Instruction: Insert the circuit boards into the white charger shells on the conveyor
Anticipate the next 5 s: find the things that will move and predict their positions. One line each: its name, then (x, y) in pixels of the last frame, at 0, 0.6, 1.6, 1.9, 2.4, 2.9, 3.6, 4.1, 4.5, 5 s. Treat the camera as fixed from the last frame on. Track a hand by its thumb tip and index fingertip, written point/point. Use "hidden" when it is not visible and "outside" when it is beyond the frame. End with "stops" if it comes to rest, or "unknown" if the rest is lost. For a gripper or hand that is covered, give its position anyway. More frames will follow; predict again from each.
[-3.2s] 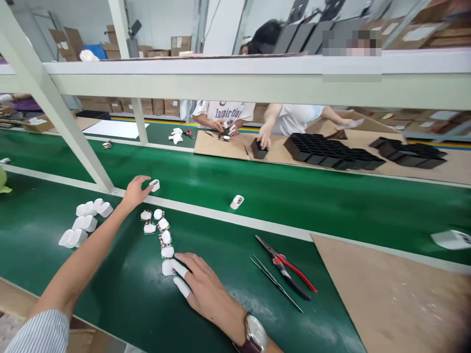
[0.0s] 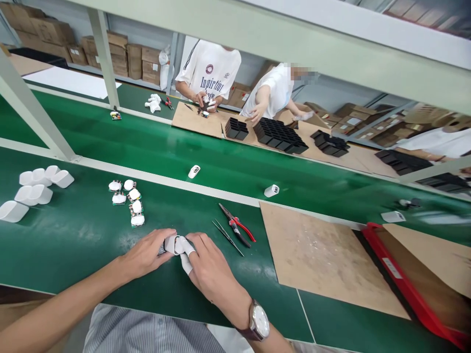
white charger shell: (171, 244) (169, 243) (167, 242) (178, 237) (204, 245) (159, 167) (164, 164) stops
white charger shell: (52, 174) (52, 174) (52, 174) (52, 174) (52, 174) (52, 174) (35, 186) (106, 183) (164, 232) (164, 239)
circuit board with white pad: (138, 221) (138, 221) (138, 221) (138, 221) (138, 221) (138, 221) (155, 234) (173, 236) (190, 241) (174, 241)
left hand: (170, 252)/(175, 233) (170, 252)/(174, 234) (168, 253)/(174, 230) (172, 247)/(180, 241) (183, 231)/(182, 233) (156, 173)/(152, 175) (50, 185)/(41, 181) (104, 189)/(100, 192) (169, 245)/(170, 226) (167, 246)/(175, 220)
right hand: (194, 258)/(187, 262) (183, 254)/(177, 246) (180, 252)/(172, 237) (192, 244)/(187, 229) (186, 259)/(195, 230) (190, 252)/(191, 230) (158, 239)/(150, 234) (178, 244)/(170, 235) (192, 246)/(190, 232) (183, 250)/(173, 237)

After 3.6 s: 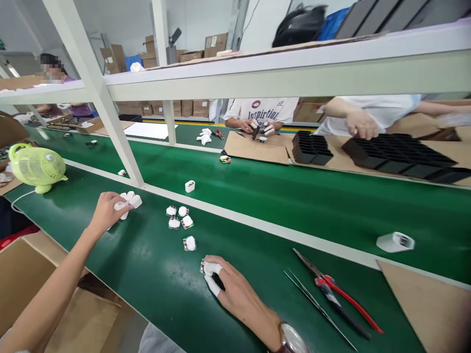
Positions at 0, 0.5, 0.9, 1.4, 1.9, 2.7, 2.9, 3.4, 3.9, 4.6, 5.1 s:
white charger shell: (122, 205) (170, 209) (221, 270) (221, 277) (219, 279) (218, 274) (220, 272) (250, 282) (196, 186) (174, 184) (174, 184)
circuit board with white pad: (208, 268) (230, 277) (253, 290) (232, 283) (226, 282) (222, 277) (222, 275) (236, 279) hidden hidden hidden
circuit board with white pad: (123, 174) (123, 174) (123, 174) (123, 174) (123, 174) (123, 174) (123, 174) (123, 174) (155, 198) (212, 243) (220, 286)
left hand: (131, 205)/(126, 202) (166, 213)/(162, 215) (226, 287)/(226, 263) (223, 287)/(233, 257) (220, 286)/(232, 260) (221, 289)/(226, 254) (221, 286)/(229, 267) (230, 268)/(226, 271) (192, 191)/(188, 192) (215, 244)/(230, 222) (97, 183)/(115, 187)
right hand: (212, 275)/(203, 266) (237, 290)/(225, 275) (256, 298)/(253, 277) (243, 299)/(230, 278) (242, 299)/(230, 291) (224, 294)/(220, 275) (236, 284)/(233, 264) (231, 295)/(242, 262) (243, 293)/(246, 265) (230, 266)/(231, 240) (227, 278)/(222, 256)

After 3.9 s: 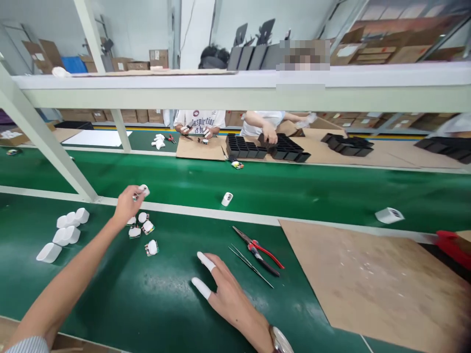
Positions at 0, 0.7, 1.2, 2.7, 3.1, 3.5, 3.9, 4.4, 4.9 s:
white charger shell: (143, 192) (243, 206) stops
white charger shell: (82, 216) (82, 216) (82, 216) (135, 246) (176, 268) (188, 272) (186, 271) (184, 277) (186, 267)
circuit board with white pad: (110, 209) (177, 239) (182, 265) (197, 269) (199, 269) (200, 275) (195, 273) (189, 275) (188, 265)
left hand: (147, 197)/(143, 199) (173, 243)/(183, 219) (25, 208)/(57, 209) (139, 252)/(136, 244) (174, 274)/(178, 266) (187, 278)/(193, 258) (185, 278)/(191, 257) (187, 283)/(191, 257) (186, 281)/(193, 273)
right hand: (198, 279)/(198, 253) (186, 259)/(184, 235) (185, 271)/(179, 252) (205, 278)/(197, 266) (207, 277)/(203, 261) (211, 287)/(204, 270) (211, 287)/(197, 274) (203, 288)/(193, 277) (201, 277)/(197, 261)

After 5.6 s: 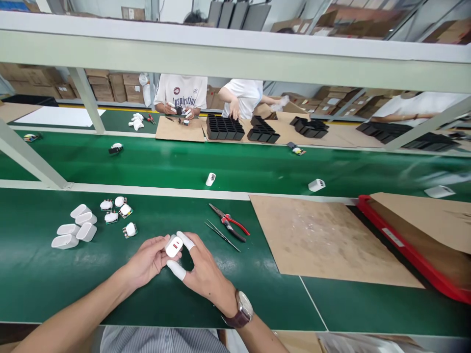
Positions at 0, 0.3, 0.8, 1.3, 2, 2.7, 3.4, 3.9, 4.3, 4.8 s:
white charger shell: (174, 246) (149, 209) (94, 173) (193, 173) stops
white charger shell: (86, 231) (86, 231) (86, 231) (100, 228) (160, 244) (156, 252) (156, 253) (153, 251) (158, 247) (170, 238)
circuit board with white pad: (130, 230) (130, 230) (128, 231) (134, 232) (178, 242) (165, 251) (160, 252) (158, 251) (164, 247) (170, 241)
left hand: (172, 236)/(173, 243) (150, 203)/(145, 207) (105, 186)/(101, 182) (100, 236)/(97, 241) (162, 259)/(169, 233) (165, 257)/(164, 241) (166, 260)/(166, 246) (164, 260)/(167, 245) (160, 257)/(163, 259) (165, 228)/(164, 232)
right hand: (174, 259)/(176, 232) (177, 257)/(177, 232) (134, 241)/(132, 227) (140, 238)/(138, 235) (183, 248)/(179, 233) (174, 261)/(167, 245) (168, 261)/(162, 254) (163, 262)/(159, 247) (180, 248)/(174, 234) (172, 256)/(173, 228)

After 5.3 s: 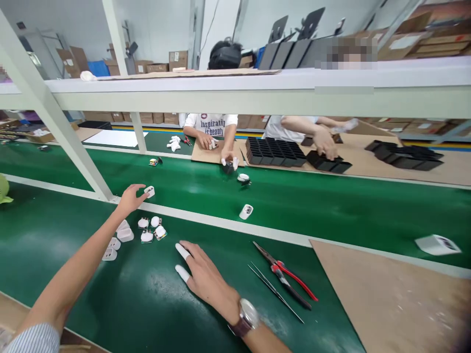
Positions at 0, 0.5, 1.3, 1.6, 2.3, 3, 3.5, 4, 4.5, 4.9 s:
white charger shell: (149, 192) (302, 244) stops
white charger shell: (125, 234) (128, 236) (186, 277) (187, 273) (190, 279) (190, 281) (187, 284) (186, 284) (188, 284) (193, 277)
circuit board with white pad: (160, 232) (189, 263) (199, 281) (203, 279) (206, 284) (199, 284) (193, 282) (192, 283) (193, 282) (197, 276)
left hand: (149, 193)/(146, 191) (132, 240)/(132, 241) (185, 282)/(196, 265) (190, 292)/(191, 278) (193, 291)/(195, 278) (192, 287)/(199, 269) (194, 293)/(198, 276) (191, 293)/(196, 277) (190, 295)/(195, 277) (192, 288)/(196, 288)
right hand: (182, 264)/(175, 244) (195, 269)/(186, 254) (207, 291)/(202, 270) (211, 289)/(206, 270) (216, 295)/(209, 276) (212, 298)/(199, 283) (198, 300)/(192, 282) (197, 300)/(188, 289) (197, 296)/(188, 274) (213, 288)/(207, 267)

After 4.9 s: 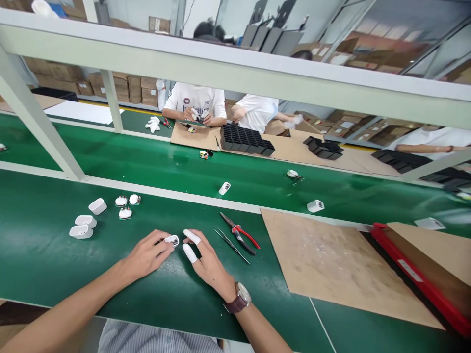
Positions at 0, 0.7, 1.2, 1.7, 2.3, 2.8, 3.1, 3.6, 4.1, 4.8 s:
white charger shell: (171, 240) (135, 167) (129, 173) stops
white charger shell: (97, 206) (97, 206) (97, 204) (152, 232) (163, 235) (155, 238) (161, 243) (161, 244) stops
circuit board with white pad: (135, 199) (135, 199) (134, 201) (179, 236) (180, 239) (172, 237) (171, 243) (167, 244) stops
left hand: (170, 251)/(174, 250) (140, 174)/(137, 176) (109, 205)/(109, 194) (158, 235)/(163, 224) (165, 250)/(167, 220) (166, 254)/(167, 222) (169, 252)/(169, 237) (170, 251)/(171, 237) (171, 253)/(172, 238) (171, 252)/(173, 241)
right hand: (188, 247)/(184, 232) (189, 250)/(183, 238) (145, 209)/(132, 203) (178, 243)/(181, 236) (188, 244)/(178, 231) (180, 244)/(173, 231) (178, 250)/(173, 235) (175, 252)/(169, 245) (176, 253)/(169, 249) (170, 256)/(166, 246)

